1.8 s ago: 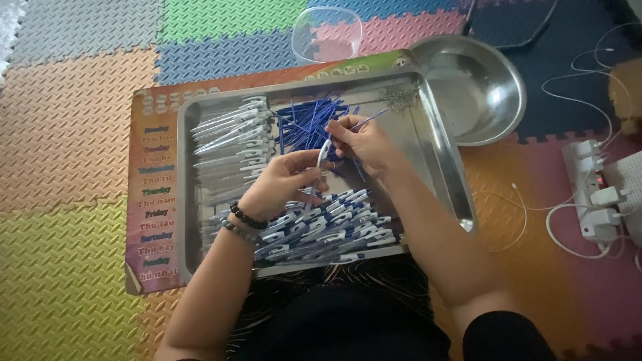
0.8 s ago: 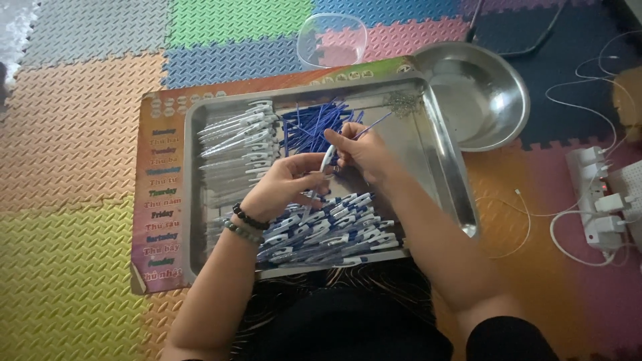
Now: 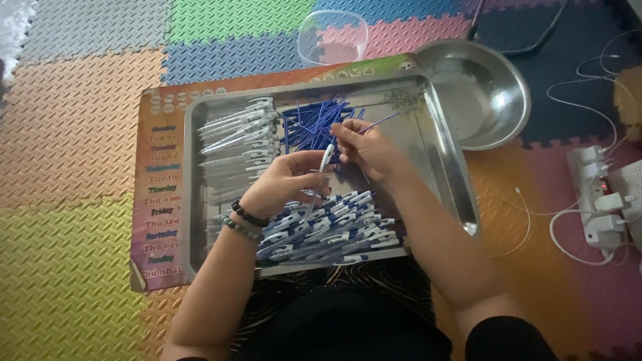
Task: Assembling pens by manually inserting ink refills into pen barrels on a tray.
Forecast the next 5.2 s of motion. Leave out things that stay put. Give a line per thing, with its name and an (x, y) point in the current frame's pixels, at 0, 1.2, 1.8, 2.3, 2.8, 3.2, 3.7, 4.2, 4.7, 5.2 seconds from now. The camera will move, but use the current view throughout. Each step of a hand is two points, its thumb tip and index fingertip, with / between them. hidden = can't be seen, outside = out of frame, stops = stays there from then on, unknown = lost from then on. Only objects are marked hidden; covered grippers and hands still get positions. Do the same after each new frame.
clear pen barrel with white clip: (320, 178) (280, 161) (241, 141) (238, 128) (234, 138) stops
clear pen barrel with white clip: hidden hidden hidden hidden hidden hidden (301, 197) (306, 195) (296, 146) (309, 160)
thin blue ink refill: (373, 125) (349, 139) (401, 114) (437, 88) (376, 119) (363, 128) (372, 103) (368, 110) (360, 124) (346, 139)
left hand: (322, 180)/(326, 156) (287, 145)/(302, 140) (244, 129)/(234, 100) (233, 134)/(246, 129) (305, 170)/(310, 163) (299, 190)/(296, 187) (305, 204)/(306, 196) (319, 204)/(312, 196) (290, 147)/(295, 130) (309, 160)/(313, 135)
right hand: (334, 123)/(337, 133) (339, 123)/(326, 133) (381, 98)/(369, 103) (432, 84)/(424, 91) (350, 120)/(354, 116) (350, 130)/(350, 122) (346, 118)/(355, 128) (348, 114)/(351, 124) (326, 132)/(331, 130) (316, 149)/(322, 144)

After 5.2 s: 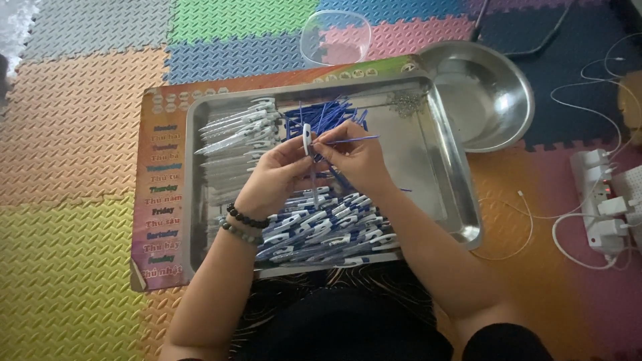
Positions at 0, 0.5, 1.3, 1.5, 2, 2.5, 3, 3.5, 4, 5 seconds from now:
clear pen barrel with white clip: (310, 160) (311, 161) (309, 164) (319, 177) (325, 182) (318, 188) (316, 187) (314, 190) (298, 177) (241, 150)
thin blue ink refill: (347, 140) (349, 142) (357, 135) (359, 132) (370, 120) (353, 131) (332, 146) (335, 147) (339, 147) (427, 92)
left hand: (310, 161)/(314, 135) (311, 161)/(314, 133) (311, 162)/(314, 138) (322, 175)/(329, 152) (324, 184)/(334, 162) (319, 182)/(325, 153) (317, 178)/(322, 143) (316, 177)/(322, 147) (306, 164)/(318, 158) (231, 151)/(240, 144)
right hand: (317, 150)/(323, 144) (317, 152)/(322, 145) (333, 137)/(336, 132) (329, 129)/(334, 139) (349, 117)/(341, 117) (328, 144)/(344, 115) (334, 134)/(335, 143) (341, 131)/(336, 138) (346, 133)/(342, 140) (438, 81)/(431, 83)

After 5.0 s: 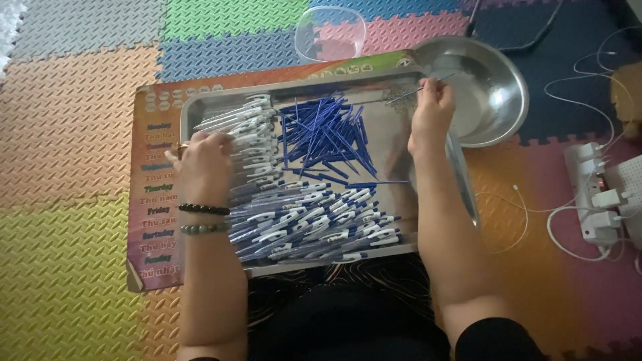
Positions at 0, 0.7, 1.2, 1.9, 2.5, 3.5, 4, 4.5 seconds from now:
clear pen barrel with white clip: hidden (302, 183) (295, 141) (309, 154) (310, 156) (323, 172) (318, 185) (309, 196)
thin blue ink refill: (423, 87) (396, 93) (367, 104) (344, 125) (342, 130) (352, 118) (382, 102) (382, 102)
blue refill with plunger: hidden hidden hidden hidden hidden (333, 136) (348, 134) (360, 130)
left hand: (226, 147)/(235, 140) (316, 190)/(317, 184) (296, 136)/(296, 117) (305, 156)/(307, 127) (308, 155)/(306, 127) (322, 175)/(330, 151) (320, 189)/(326, 151) (316, 191)/(322, 145)
right hand: (434, 76)/(427, 78) (405, 85)/(392, 92) (343, 117)/(345, 114) (319, 138)/(324, 134) (315, 145)/(322, 136) (338, 114)/(331, 119) (363, 101)/(357, 103) (361, 108)/(361, 101)

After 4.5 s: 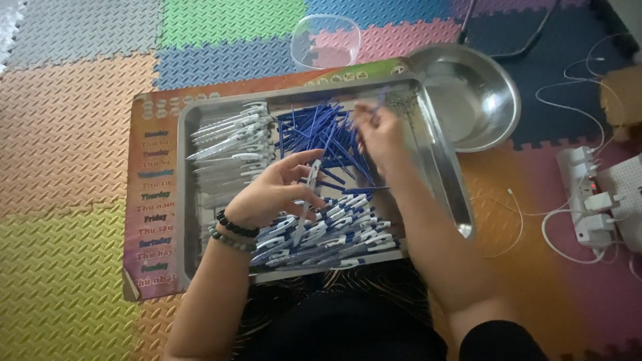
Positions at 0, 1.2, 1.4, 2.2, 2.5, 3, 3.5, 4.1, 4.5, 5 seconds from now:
clear pen barrel with white clip: (306, 201) (298, 174) (291, 170) (232, 130) (235, 135) (229, 147) stops
clear pen barrel with white clip: hidden hidden hidden hidden hidden hidden (301, 179) (300, 161) (305, 165) (309, 163)
thin blue ink refill: (377, 108) (336, 136) (334, 139) (366, 121) (414, 98) (399, 97) (365, 111) (341, 127) (342, 124) (344, 129)
left hand: (313, 196)/(319, 150) (299, 161)/(307, 150) (293, 156)/(300, 150) (230, 127)/(219, 111) (225, 140)/(233, 133) (291, 176)/(294, 170) (301, 180)/(297, 178) (296, 153)/(298, 136) (300, 156)/(307, 143) (304, 158)/(307, 139)
right hand: (357, 114)/(357, 107) (339, 128)/(334, 134) (338, 130)/(333, 137) (368, 110)/(365, 114) (418, 88)/(413, 91) (405, 88)/(396, 93) (362, 108)/(362, 112) (321, 138)/(327, 132) (318, 141)/(327, 129) (317, 145)/(324, 137)

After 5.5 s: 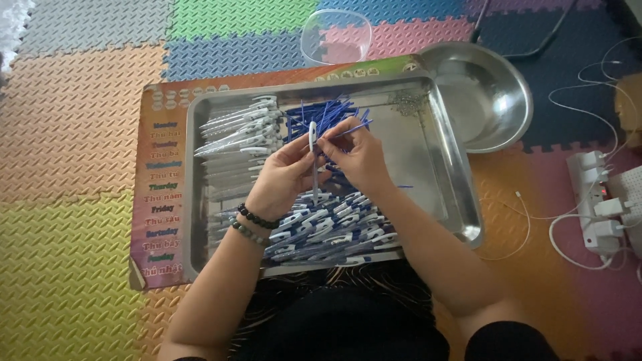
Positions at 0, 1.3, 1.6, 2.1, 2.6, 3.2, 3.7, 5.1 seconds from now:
clear pen barrel with white clip: (314, 160) (322, 180) (315, 180) (310, 166) (298, 167) (284, 162) (281, 162) (238, 145)
thin blue ink refill: (347, 131) (390, 112) (361, 130) (332, 152) (335, 142) (338, 134) (339, 135) (456, 72)
left hand: (311, 156)/(312, 134) (323, 177)/(329, 151) (315, 165)/(321, 141) (310, 155)/(317, 150) (301, 150)/(313, 145) (291, 144)/(304, 141) (290, 146)/(302, 144) (244, 174)/(249, 172)
right hand: (320, 145)/(330, 140) (362, 109)/(361, 107) (337, 133)/(347, 124) (325, 142)/(321, 150) (341, 127)/(325, 129) (348, 125)/(337, 128) (347, 126)/(341, 130) (423, 88)/(432, 82)

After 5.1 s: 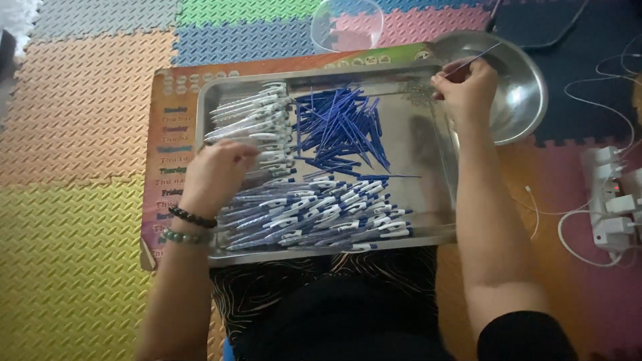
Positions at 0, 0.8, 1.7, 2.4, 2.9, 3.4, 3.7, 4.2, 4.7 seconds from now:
clear pen barrel with white clip: hidden hidden (251, 185) (323, 144) (321, 147) (321, 150) (323, 148) (332, 158) (337, 171)
thin blue ink refill: (471, 60) (466, 62) (426, 80) (369, 110) (358, 128) (357, 133) (358, 133) (374, 122) (379, 120)
left hand: (252, 160)/(257, 158) (254, 185)/(267, 176) (261, 186)/(258, 182) (325, 144)/(318, 118) (324, 150)/(315, 124) (323, 151)/(315, 125) (328, 151)/(316, 126) (332, 159)/(331, 136) (339, 174)/(342, 149)
right hand: (437, 77)/(446, 70) (442, 68)/(441, 77) (408, 89)/(409, 92) (342, 115)/(346, 114) (327, 138)/(331, 132) (325, 145)/(330, 137) (327, 144)/(333, 138) (342, 114)/(342, 120) (345, 119)/(348, 130)

